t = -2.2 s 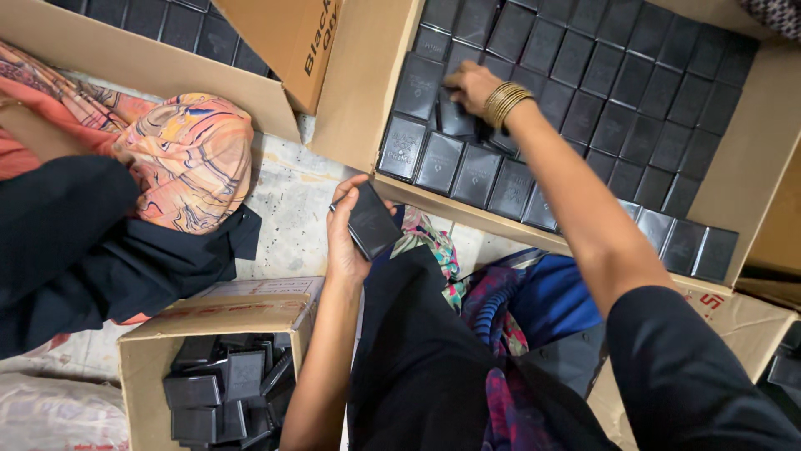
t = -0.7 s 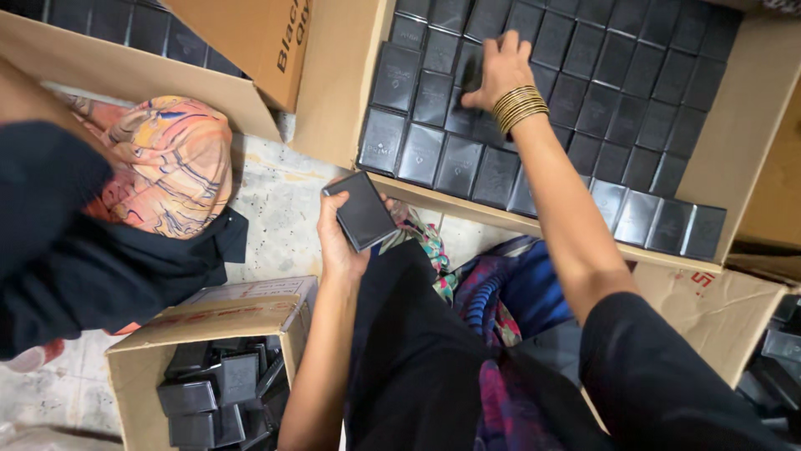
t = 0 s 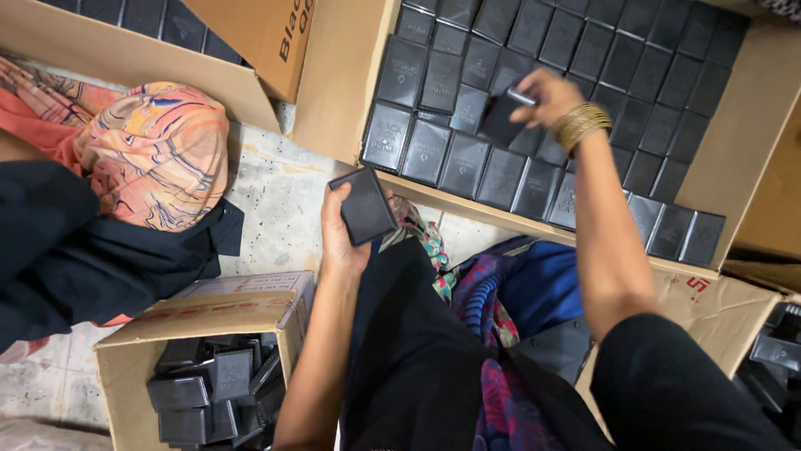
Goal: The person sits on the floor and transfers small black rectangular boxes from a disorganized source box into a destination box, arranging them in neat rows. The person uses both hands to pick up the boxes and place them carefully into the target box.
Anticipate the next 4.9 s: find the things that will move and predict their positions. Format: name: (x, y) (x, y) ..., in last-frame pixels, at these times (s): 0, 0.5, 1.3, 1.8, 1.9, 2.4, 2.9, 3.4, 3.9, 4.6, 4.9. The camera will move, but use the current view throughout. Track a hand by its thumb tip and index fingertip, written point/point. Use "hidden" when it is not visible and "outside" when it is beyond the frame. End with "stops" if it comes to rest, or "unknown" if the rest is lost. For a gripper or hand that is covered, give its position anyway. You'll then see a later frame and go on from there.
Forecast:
stack of black boxes: (364, 205) (376, 189) (464, 112) hidden hidden hidden hidden hidden hidden hidden hidden
stack of black boxes: hidden hidden hidden hidden hidden (739, 306) (750, 345) (637, 340) (471, 296) (381, 202) (503, 81)
small black box: hidden hidden hidden hidden hidden hidden hidden hidden outside (472, 103) hidden
left hand: (344, 187)/(361, 178) (356, 176)/(357, 157) (466, 72)/(454, 53) (445, 125)/(418, 72) (449, 189)/(420, 147) (565, 273)/(591, 253) (647, 326)/(665, 305) (646, 343)/(643, 304) (463, 271)/(474, 256) (367, 187)/(359, 154) (479, 57)/(468, 10)
right hand: (513, 110)/(524, 78) (440, 77)/(452, 48) (467, 104)/(476, 80) (612, 216)/(648, 182) (690, 283)/(722, 264) (721, 317)/(736, 318) (756, 327)/outside (764, 334)/(798, 321) outside (469, 98)/(495, 80) (496, 98)/(506, 58)

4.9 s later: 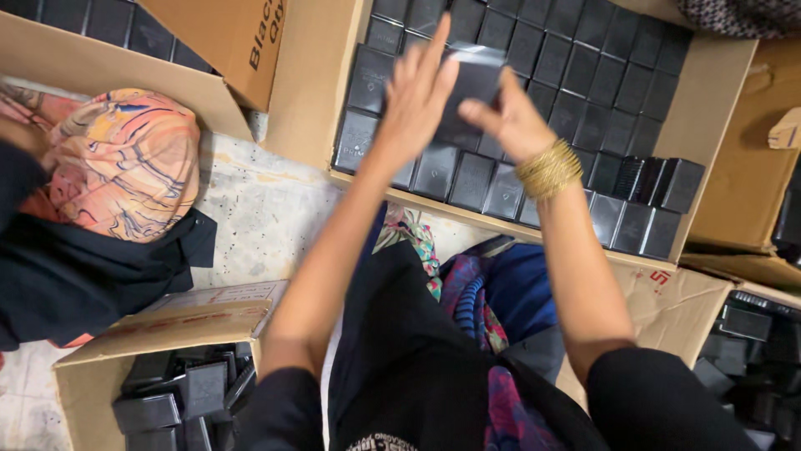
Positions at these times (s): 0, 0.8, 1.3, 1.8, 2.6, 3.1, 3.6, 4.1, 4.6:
stack of black boxes: (469, 90) (446, 98) hidden hidden hidden hidden hidden hidden hidden
stack of black boxes: hidden hidden hidden (681, 336) (688, 298) (693, 293) (711, 333) (558, 396) (541, 344)
small black box: hidden hidden hidden hidden hidden hidden hidden (624, 296) (663, 277)
left hand: (445, 67)/(433, 22) (437, 67)/(441, 51) (422, 111)/(411, 68) (496, 268)/(512, 252) (597, 324)/(611, 317) (635, 328)/(641, 321) (655, 347)/(668, 302) (578, 402)/(576, 365) (559, 348)/(554, 306)
right hand: (464, 107)/(472, 68) (423, 108)/(454, 47) (481, 174)/(525, 123) (683, 331)/(693, 353) (698, 285)/(698, 296) (706, 277)/(701, 298) (706, 327)/(721, 308) (614, 297)/(643, 301) (687, 283)/(674, 274)

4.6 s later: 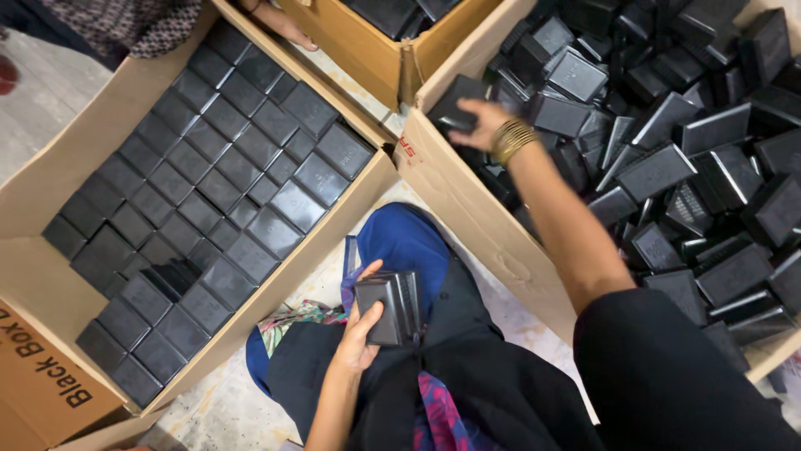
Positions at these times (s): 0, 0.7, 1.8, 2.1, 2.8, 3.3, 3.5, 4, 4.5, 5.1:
stack of black boxes: (389, 307) (380, 310) (150, 377) (141, 259) (202, 250) (193, 257) (170, 267) stops
small black box: (457, 105) (466, 107) (225, 238) hidden hidden hidden hidden hidden hidden hidden
left hand: (382, 305)/(378, 264) (372, 307)/(366, 269) (138, 385)/(126, 361) (120, 253)/(115, 237) (160, 238)/(176, 256) (121, 275)/(136, 288) (110, 283)/(108, 281) (251, 346)/(237, 343) (326, 254)/(312, 240) (439, 241)/(441, 209)
right hand: (466, 89)/(466, 88) (465, 98)/(501, 96) (211, 246)/(209, 208) (151, 248)/(153, 226) (179, 239)/(215, 206) (160, 231)/(193, 225) (132, 241)/(163, 215) (500, 143)/(507, 126) (596, 123)/(617, 90) (551, 199)/(542, 169)

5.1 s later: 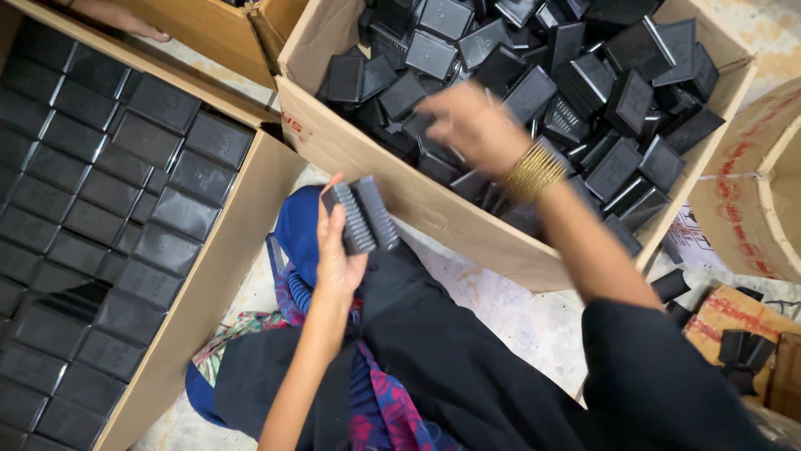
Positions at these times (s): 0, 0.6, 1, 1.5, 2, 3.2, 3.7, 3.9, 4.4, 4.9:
stack of black boxes: (363, 215) (331, 280) (312, 275) (315, 255) (339, 246) (176, 427) (44, 251) (99, 231) (129, 246) (108, 265)
small black box: hidden (455, 113) (451, 110) (407, 102) hidden (137, 243) hidden hidden hidden hidden
left hand: (341, 207)/(340, 176) (310, 287)/(316, 244) (291, 290)/(285, 249) (294, 265)/(275, 231) (323, 247)/(313, 210) outside/(119, 416) outside outside (0, 300)/(36, 312) outside/(7, 355)
right hand: (443, 140)/(427, 112) (461, 132)/(469, 88) (454, 129)/(465, 92) (406, 125)/(430, 75) (395, 157)/(404, 135) (135, 237)/(106, 214) (43, 274)/(21, 217) (91, 249)/(103, 202) (75, 240)/(111, 202) (57, 271)/(75, 206)

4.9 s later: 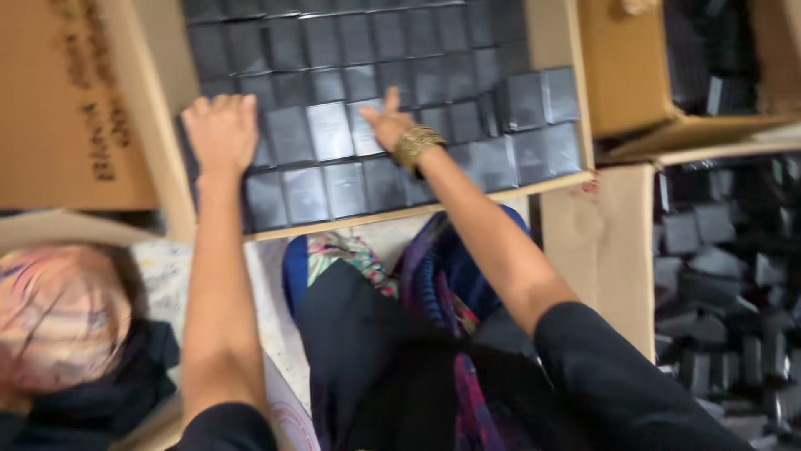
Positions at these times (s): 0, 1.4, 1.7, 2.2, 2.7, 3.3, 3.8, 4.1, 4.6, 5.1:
stack of black boxes: hidden (611, 209) (613, 263) (453, 279) (501, 284) (495, 286) (478, 284) (483, 282) (561, 294) (552, 296)
small black box: hidden hidden hidden hidden hidden hidden (624, 304) (610, 284) (625, 322) (698, 296)
left hand: (255, 88)/(241, 102) (476, 250)/(477, 232) (607, 299)/(591, 244) (462, 255)/(467, 245) (498, 260)/(508, 248) (488, 268)/(497, 260) (472, 272)/(481, 260) (477, 269)/(484, 258) (559, 289)/(547, 249) (538, 273)/(552, 247)
right hand: (352, 100)/(397, 71) (591, 241)/(618, 217) (632, 277)/(656, 253) (771, 386)/(771, 394) (674, 266)/(691, 249) (664, 283)/(690, 293) (618, 303)/(664, 294) (593, 298)/(636, 281) (609, 335)/(623, 301) (687, 310)/(710, 296)

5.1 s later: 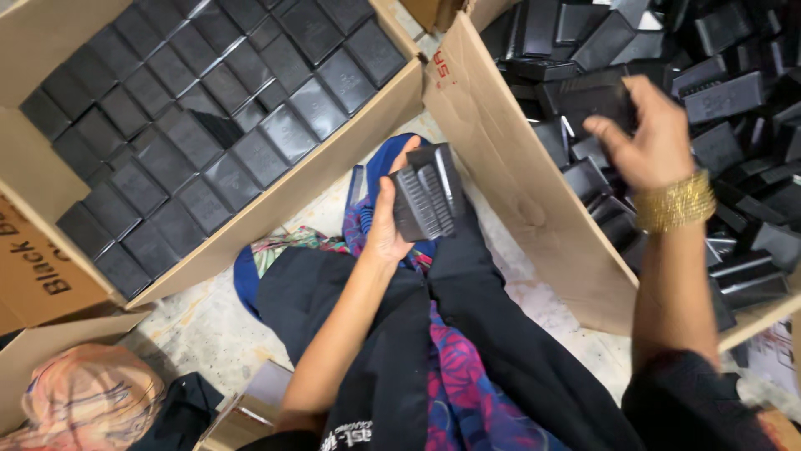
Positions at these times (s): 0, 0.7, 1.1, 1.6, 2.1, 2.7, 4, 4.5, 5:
stack of black boxes: (428, 192) (402, 200) (354, 251) (300, 291) (250, 329) (108, 107) (210, 93) (226, 110) (226, 110)
small black box: (595, 103) (608, 95) (657, 67) (230, 61) (257, 94) hidden hidden hidden hidden
left hand: (381, 179)/(413, 144) (365, 174)/(411, 161) (329, 238)/(348, 212) (271, 288)/(290, 253) (210, 336)/(235, 297) (84, 85)/(96, 67) (207, 108)/(198, 108) (189, 122)/(171, 117) (231, 271)/(210, 269)
right hand: (589, 125)/(609, 95) (607, 133)/(615, 64) (637, 95)/(674, 54) (245, 74)/outside (240, 104)/(234, 75) (148, 110)/(89, 65) (220, 77)/(214, 63) (231, 100)/(216, 80) (524, 71)/(521, 45)

